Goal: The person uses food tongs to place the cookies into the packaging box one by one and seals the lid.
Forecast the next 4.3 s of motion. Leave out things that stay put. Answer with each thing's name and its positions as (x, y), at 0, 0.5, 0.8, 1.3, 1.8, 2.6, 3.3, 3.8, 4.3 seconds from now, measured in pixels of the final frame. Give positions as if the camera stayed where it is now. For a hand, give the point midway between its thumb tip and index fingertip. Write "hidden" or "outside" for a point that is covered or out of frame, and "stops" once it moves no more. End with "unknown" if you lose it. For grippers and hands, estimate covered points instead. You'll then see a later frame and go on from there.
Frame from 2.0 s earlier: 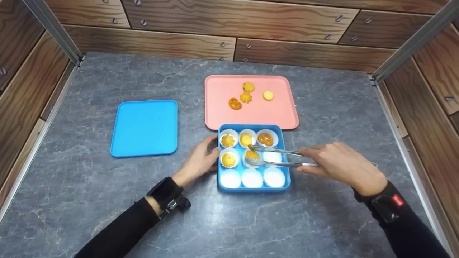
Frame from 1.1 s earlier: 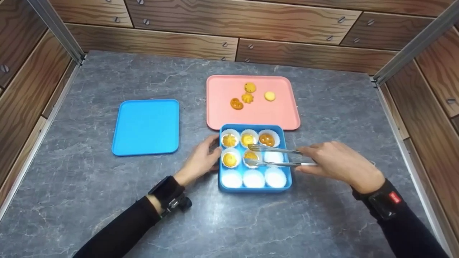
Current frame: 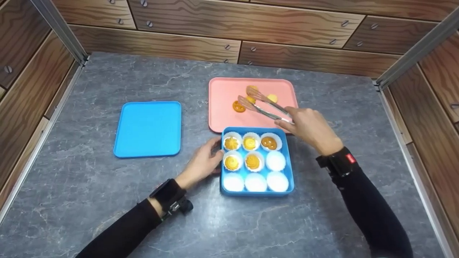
metal food tongs: (276, 113) (269, 112) (267, 112) (268, 113) (271, 114) (274, 114) (290, 121) (300, 130) (309, 142)
brown pretzel-shaped cookie: (239, 107) (239, 107) (239, 107) (239, 107) (241, 107) (243, 108) (257, 110) (264, 117) (271, 129)
right hand: (285, 123) (275, 123) (275, 124) (276, 125) (279, 125) (283, 126) (298, 131) (312, 143) (321, 152)

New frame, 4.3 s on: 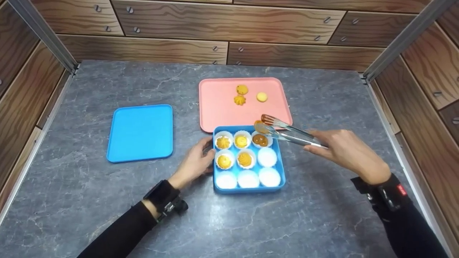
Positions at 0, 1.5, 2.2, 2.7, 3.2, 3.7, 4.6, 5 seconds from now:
metal food tongs: (298, 136) (304, 158) (298, 159) (297, 137) (294, 107) (281, 108) (270, 109) (268, 108)
brown pretzel-shaped cookie: (260, 125) (269, 154) (264, 158) stops
right hand: (309, 145) (318, 167) (313, 168) (313, 147) (306, 120) (288, 118) (278, 120) (276, 120)

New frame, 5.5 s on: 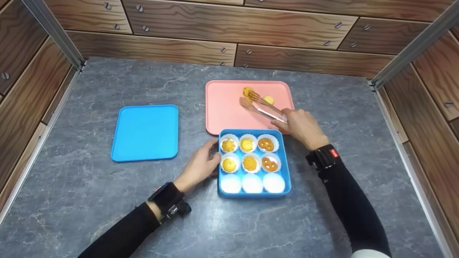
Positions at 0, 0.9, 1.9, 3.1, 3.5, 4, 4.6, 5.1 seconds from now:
metal food tongs: (274, 113) (277, 114) (283, 124) (285, 145) (285, 150) (280, 164) (275, 173) (274, 172)
flower-shaped golden cookie: (246, 101) (248, 103) (251, 108) (250, 131) (247, 137) (239, 155) (232, 172) (232, 172)
right hand: (282, 124) (286, 127) (293, 137) (298, 156) (297, 161) (291, 171) (285, 179) (284, 179)

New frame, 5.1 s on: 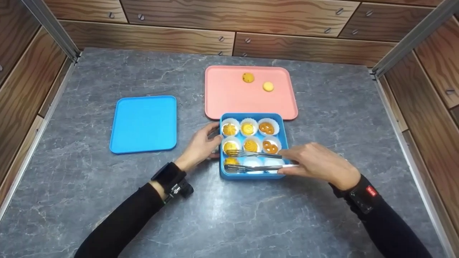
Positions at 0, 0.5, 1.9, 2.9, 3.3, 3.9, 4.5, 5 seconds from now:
metal food tongs: (274, 162) (274, 163) (292, 116) (284, 93) (279, 90) (273, 88) (275, 90) (286, 98)
chocolate chip cookie: (248, 77) (248, 77) (248, 77) (248, 77) (248, 77) (249, 74) (254, 76) (261, 81)
right hand: (283, 168) (284, 169) (304, 128) (293, 107) (286, 105) (279, 102) (283, 104) (295, 112)

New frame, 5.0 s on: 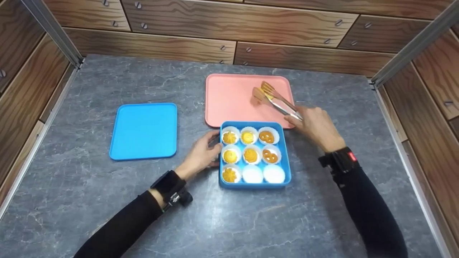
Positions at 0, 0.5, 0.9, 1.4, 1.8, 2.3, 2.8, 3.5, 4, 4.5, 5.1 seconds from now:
metal food tongs: (286, 107) (292, 118) (295, 127) (297, 137) (300, 145) (298, 153) (295, 161) (295, 170) stops
chocolate chip cookie: (262, 91) (266, 102) (264, 111) (264, 122) (264, 132) (259, 145) (254, 155) (253, 169) (251, 172) stops
right hand: (295, 121) (303, 133) (307, 142) (310, 151) (313, 156) (311, 162) (307, 169) (308, 176) stops

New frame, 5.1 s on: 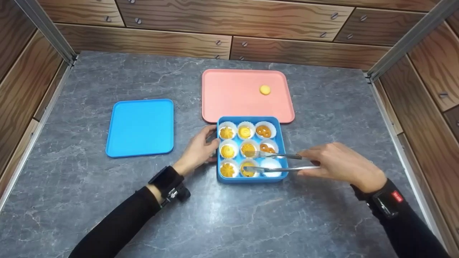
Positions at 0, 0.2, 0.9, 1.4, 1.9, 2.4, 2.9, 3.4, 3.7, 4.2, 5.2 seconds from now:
metal food tongs: (290, 163) (294, 153) (295, 118) (297, 101) (294, 99) (294, 98) (289, 101) (289, 102) (290, 103) (294, 107) (309, 146)
small round yellow cookie: (265, 90) (265, 90) (265, 90) (265, 90) (265, 90) (265, 90) (268, 88) (269, 88) (270, 88) (271, 91) (270, 137)
right hand: (302, 168) (305, 161) (308, 132) (306, 116) (300, 111) (300, 111) (296, 113) (297, 118) (297, 116) (301, 119) (321, 155)

